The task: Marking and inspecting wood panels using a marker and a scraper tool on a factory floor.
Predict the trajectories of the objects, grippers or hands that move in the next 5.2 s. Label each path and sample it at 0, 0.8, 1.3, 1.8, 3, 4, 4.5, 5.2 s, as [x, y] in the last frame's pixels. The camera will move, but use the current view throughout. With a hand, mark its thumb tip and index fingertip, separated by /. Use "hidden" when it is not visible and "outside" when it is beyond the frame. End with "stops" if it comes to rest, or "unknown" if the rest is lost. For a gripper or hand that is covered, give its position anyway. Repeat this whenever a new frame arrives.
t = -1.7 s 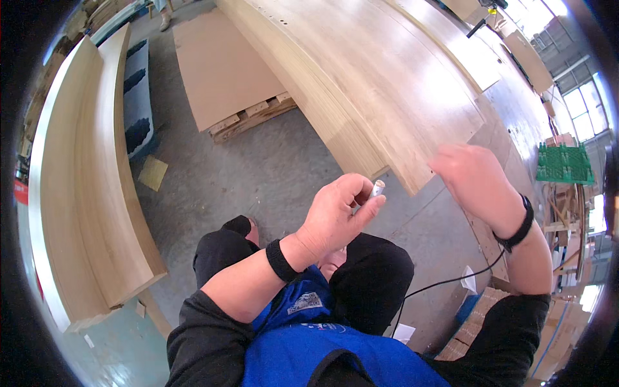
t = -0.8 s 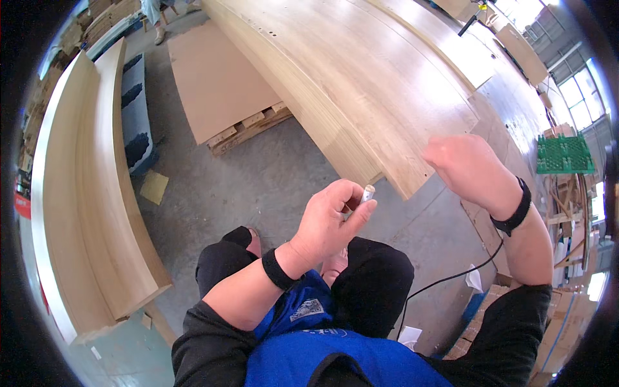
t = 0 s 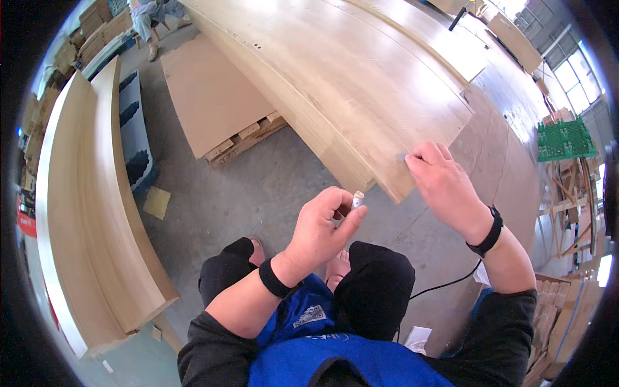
small metal scraper blade: [402, 158] [410, 172] [401, 156] [403, 171] [403, 165] [400, 163] [404, 174] [401, 158]
right hand: [419, 176]/[412, 164] [428, 191]/[425, 182] [419, 168]/[420, 167] [422, 187]/[421, 185] [406, 185]/[414, 185] [402, 182]/[411, 183] [402, 194]/[415, 194] [408, 173]/[417, 177]

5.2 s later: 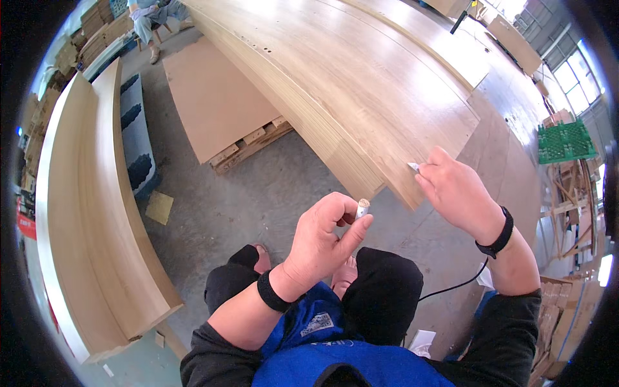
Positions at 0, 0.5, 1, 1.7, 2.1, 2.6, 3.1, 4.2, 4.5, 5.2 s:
small metal scraper blade: [414, 166] [415, 184] [415, 166] [420, 175] [414, 167] [417, 175] stops
right hand: [420, 181]/[429, 185] [425, 197]/[432, 199] [424, 179]/[432, 181] [432, 185]/[443, 184] [427, 177]/[432, 176] [429, 187]/[434, 187] [414, 193]/[423, 190] [420, 188]/[427, 191] [417, 191]/[427, 192] [420, 186]/[426, 186]

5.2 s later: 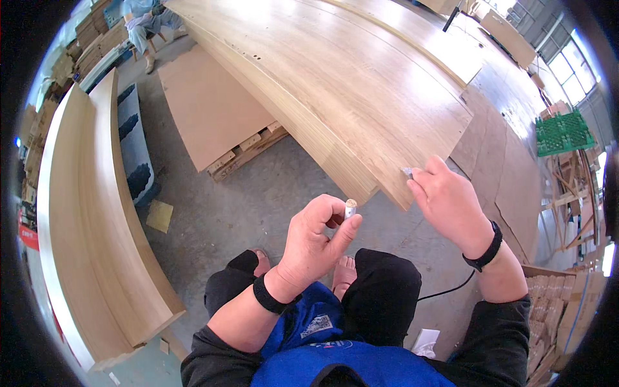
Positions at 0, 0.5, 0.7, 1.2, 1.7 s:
right hand: [412, 186]/[419, 185] [388, 215]/[418, 192] [388, 224]/[420, 197] [419, 192]/[425, 187] [416, 194]/[420, 185]

